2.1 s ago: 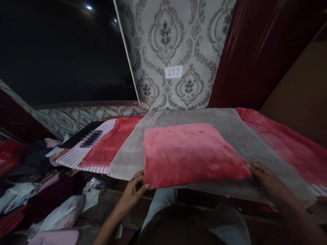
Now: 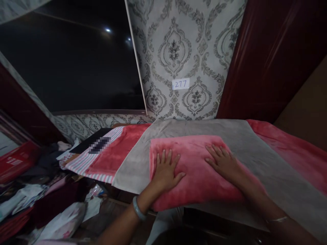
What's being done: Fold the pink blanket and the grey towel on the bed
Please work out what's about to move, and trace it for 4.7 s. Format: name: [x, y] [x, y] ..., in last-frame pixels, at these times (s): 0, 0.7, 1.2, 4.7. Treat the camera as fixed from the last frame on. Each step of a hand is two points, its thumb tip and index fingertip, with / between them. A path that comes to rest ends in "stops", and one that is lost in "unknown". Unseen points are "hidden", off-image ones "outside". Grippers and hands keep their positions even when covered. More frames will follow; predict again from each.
left hand: [185, 174]/[180, 154] [165, 166]/[159, 153] [156, 141]/[157, 140] [150, 141]/[151, 140]
right hand: [205, 156]/[206, 145] [207, 159]/[207, 149] [220, 140]/[216, 141] unknown

